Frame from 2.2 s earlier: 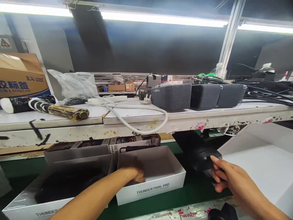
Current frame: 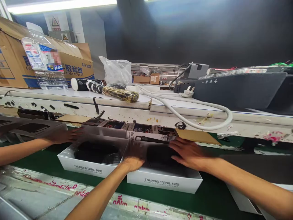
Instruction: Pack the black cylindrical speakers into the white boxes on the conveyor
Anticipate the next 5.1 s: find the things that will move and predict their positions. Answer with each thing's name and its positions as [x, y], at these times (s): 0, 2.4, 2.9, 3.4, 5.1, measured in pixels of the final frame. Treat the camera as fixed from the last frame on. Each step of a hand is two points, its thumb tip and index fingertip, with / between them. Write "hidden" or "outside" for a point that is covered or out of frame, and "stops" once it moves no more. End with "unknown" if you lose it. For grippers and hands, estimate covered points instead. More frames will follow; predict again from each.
black cylindrical speaker: [161, 156] hidden [134, 154] stops
printed box lid: hidden [266, 171] [266, 171] [266, 171] [206, 139]
right hand: [176, 159]/[172, 153] outside unknown

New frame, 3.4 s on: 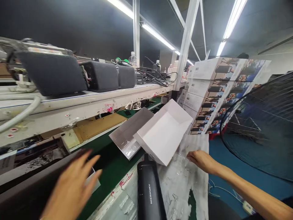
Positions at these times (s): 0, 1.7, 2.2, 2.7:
black cylindrical speaker: [30, 196] [30, 196] [30, 196] outside
printed box lid: [129, 133] [88, 137] [89, 147] [75, 148]
clear plastic insert: [184, 153] hidden hidden [63, 194]
left hand: [109, 171]/[111, 156] [99, 136]/[97, 138] [91, 139]/[88, 140] [16, 214]/[16, 199]

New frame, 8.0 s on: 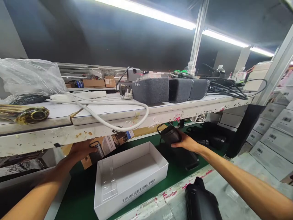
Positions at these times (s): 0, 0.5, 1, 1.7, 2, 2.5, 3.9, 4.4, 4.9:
black cylindrical speaker: [179, 145] [182, 160] [160, 166] [123, 167] [98, 188] [107, 193] hidden hidden hidden
clear plastic insert: hidden hidden hidden hidden hidden hidden [254, 187] [255, 188] [208, 157]
right hand: [171, 144]/[171, 128] [177, 139]/[174, 146] [160, 141]/[156, 146] [140, 148]/[135, 148] [128, 194]/[115, 174] [131, 198]/[109, 164] [250, 185]/[266, 198] [280, 211]/outside [233, 185]/[233, 187]

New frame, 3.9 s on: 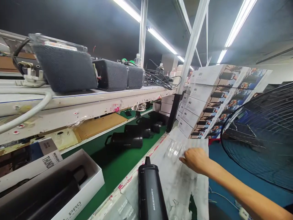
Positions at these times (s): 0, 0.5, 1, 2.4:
clear plastic insert: [176, 152] [177, 151] [150, 143] [35, 217]
right hand: [174, 152]/[181, 156] [186, 160]/[192, 164] [161, 160]/[163, 160] [52, 180]/[61, 180]

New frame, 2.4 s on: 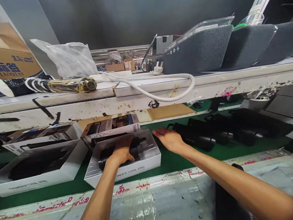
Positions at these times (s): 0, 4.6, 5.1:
black cylindrical speaker: [121, 154] hidden [74, 156]

